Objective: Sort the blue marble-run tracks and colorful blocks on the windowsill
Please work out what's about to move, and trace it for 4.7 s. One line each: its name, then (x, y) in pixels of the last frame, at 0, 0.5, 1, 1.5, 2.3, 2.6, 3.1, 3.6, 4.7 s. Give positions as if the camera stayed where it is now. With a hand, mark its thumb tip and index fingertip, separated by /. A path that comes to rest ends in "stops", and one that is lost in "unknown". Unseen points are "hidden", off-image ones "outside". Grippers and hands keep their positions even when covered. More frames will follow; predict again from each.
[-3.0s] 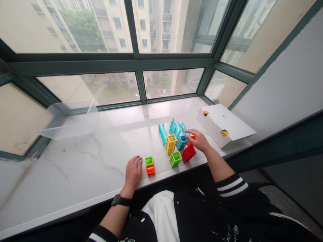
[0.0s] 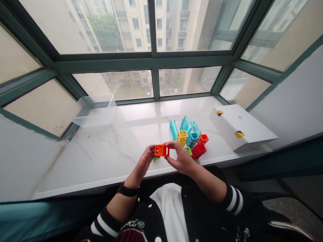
orange cube block: (161, 151) (164, 150) (194, 138) (201, 136) (207, 134) stops
left hand: (149, 151)/(158, 148) (164, 158)/(157, 145) (159, 153)/(155, 143) (156, 158)/(153, 149) stops
right hand: (166, 157)/(165, 146) (166, 161)/(166, 139) (187, 148)/(192, 128) unknown

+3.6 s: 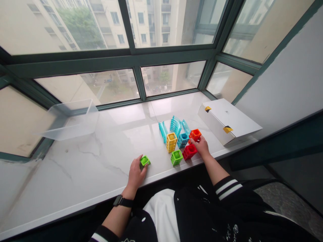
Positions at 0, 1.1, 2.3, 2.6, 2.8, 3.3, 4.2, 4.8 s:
green cube block: (145, 161) (145, 161) (153, 161) (165, 159) (172, 155) (189, 148) (180, 151) (177, 154)
left hand: (146, 164)/(143, 155) (146, 164)/(143, 156) (156, 161)/(151, 152) (169, 160)/(164, 149) (172, 165)/(164, 148) (175, 167)/(172, 155) stops
right hand: (191, 139)/(194, 137) (190, 142)/(194, 137) (166, 161)/(167, 142) (169, 162)/(167, 147) (176, 158)/(175, 143) (192, 151)/(191, 140) (185, 154)/(181, 143) (183, 156)/(178, 146)

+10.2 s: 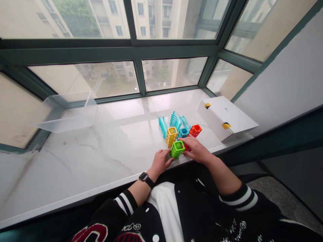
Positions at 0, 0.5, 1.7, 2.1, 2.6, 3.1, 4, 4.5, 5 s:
left hand: (174, 159)/(173, 150) (173, 159)/(173, 150) (173, 159)/(172, 150) (173, 160)/(172, 150) (173, 160)/(172, 151) (153, 155)/(154, 151) (130, 162)/(128, 172) (131, 162)/(130, 171) (133, 163)/(133, 159)
right hand: (183, 151)/(177, 139) (183, 151)/(177, 139) (183, 151)/(177, 139) (183, 153)/(179, 136) (197, 140)/(191, 135) (205, 138)/(200, 137) (195, 141)/(195, 144) stops

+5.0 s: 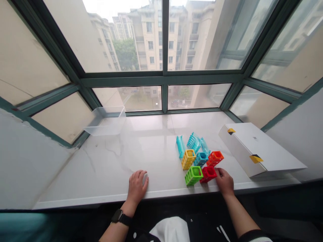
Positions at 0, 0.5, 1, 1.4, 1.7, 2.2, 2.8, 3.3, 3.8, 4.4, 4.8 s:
green cube block: (197, 173) (197, 173) (197, 173) (197, 173) (197, 173) (197, 173) (199, 170) (178, 174) hidden hidden hidden
green cube block: (193, 176) (193, 176) (193, 176) (193, 176) (193, 176) (193, 176) (195, 175) (171, 178) (166, 178) (168, 175) (167, 172)
green cube block: (190, 179) (190, 179) (190, 179) (190, 179) (190, 179) (190, 179) (192, 177) (165, 180) (162, 176) (154, 167) (152, 168)
green cube block: (188, 182) (188, 182) (188, 182) (188, 182) (188, 182) (188, 182) (189, 180) (158, 184) hidden hidden hidden
left hand: (146, 177)/(147, 174) (145, 179)/(147, 171) (144, 181)/(148, 171) (144, 180)/(148, 171) (145, 178)/(148, 170) (146, 177)/(148, 170) (147, 177)/(148, 170) (165, 186)/(165, 174) (160, 180)/(163, 171) (157, 168)/(155, 160) (149, 173)/(151, 166)
right hand: (215, 169)/(214, 172) (213, 169)/(212, 176) (212, 168)/(212, 176) (213, 170)/(213, 177) (217, 169)/(215, 175) (209, 173)/(206, 163) (200, 175)/(193, 164) (176, 182)/(174, 169) (169, 184)/(165, 174) (172, 180)/(167, 171) (171, 176)/(167, 167)

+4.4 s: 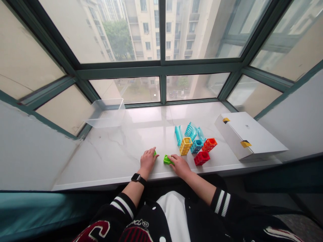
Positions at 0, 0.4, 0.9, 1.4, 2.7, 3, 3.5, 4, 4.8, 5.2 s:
green cube block: (168, 160) (166, 158) (166, 152) (167, 149) (169, 146) stops
green cube block: (155, 154) (153, 155) (154, 143) stops
red cube block: (204, 156) (204, 156) (204, 156) (204, 156) (208, 157) (183, 164) (177, 163) (185, 164) stops
red cube block: (201, 159) (201, 159) (201, 159) (201, 159) (201, 159) (177, 165) (157, 156) stops
red cube block: (197, 161) (197, 161) (197, 161) (197, 161) (196, 160) (171, 166) hidden hidden (140, 148) (139, 148)
left hand: (157, 155)/(156, 148) (151, 159)/(152, 153) (154, 152)/(154, 142) (154, 156)/(155, 147) (162, 166)/(165, 160) (172, 170)/(173, 158) (156, 158)/(156, 151) (147, 148)/(146, 146) (139, 146)/(139, 142) (140, 159)/(141, 155)
right hand: (171, 164)/(167, 157) (170, 161)/(167, 154) (168, 157)/(168, 148) (169, 156)/(168, 146) (205, 162)/(203, 154) (184, 171)/(182, 160) (178, 169)/(178, 161) (187, 168)/(187, 161) (191, 155)/(191, 148) (189, 145)/(186, 139)

